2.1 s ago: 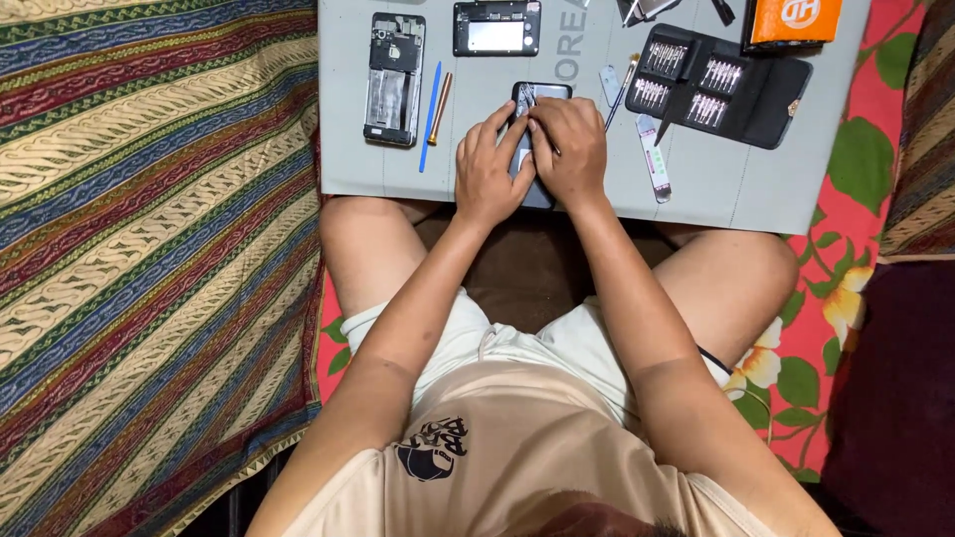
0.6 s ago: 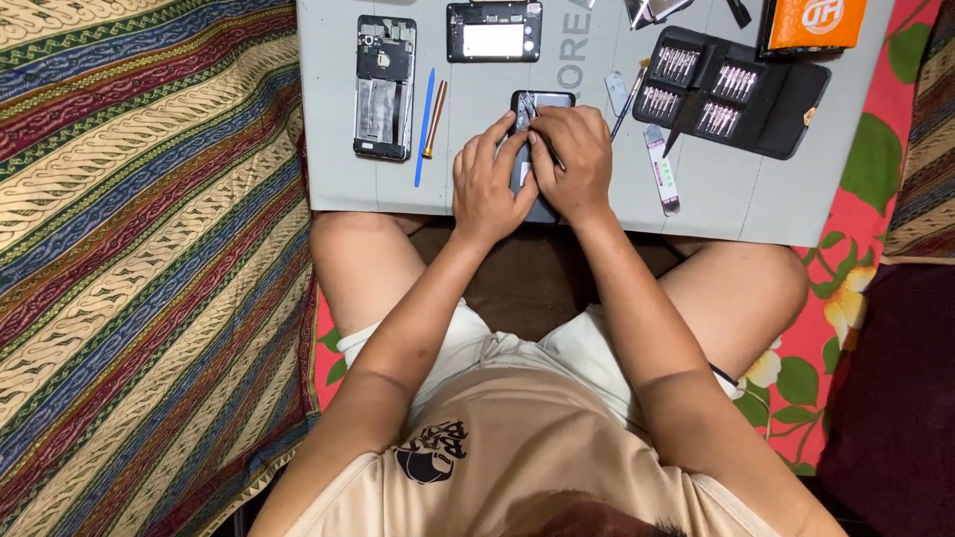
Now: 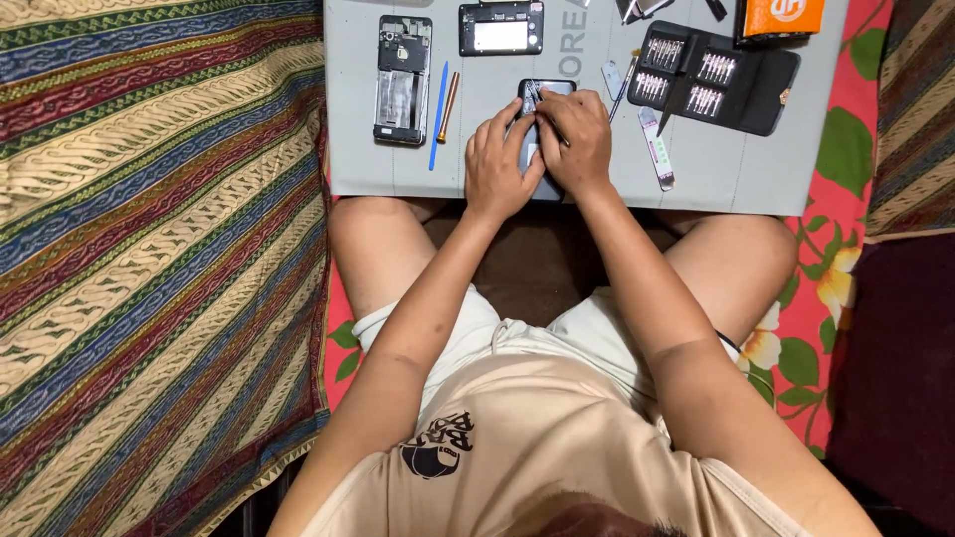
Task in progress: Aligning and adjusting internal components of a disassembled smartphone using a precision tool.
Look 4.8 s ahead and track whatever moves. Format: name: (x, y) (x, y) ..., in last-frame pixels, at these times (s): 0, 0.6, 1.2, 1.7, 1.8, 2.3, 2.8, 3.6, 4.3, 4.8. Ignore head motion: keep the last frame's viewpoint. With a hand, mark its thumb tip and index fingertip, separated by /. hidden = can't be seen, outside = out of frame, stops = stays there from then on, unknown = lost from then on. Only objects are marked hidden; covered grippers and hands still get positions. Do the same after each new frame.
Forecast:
thin dark metal precision tool: (555, 130) (564, 112) (579, 90) (575, 91) (570, 98) (567, 112) (566, 112) (568, 116) stops
right hand: (542, 119)/(538, 106) (553, 109)/(544, 100) (561, 97)/(555, 92) (557, 92)/(552, 90) (554, 98)/(548, 94) (552, 106)/(546, 108) stops

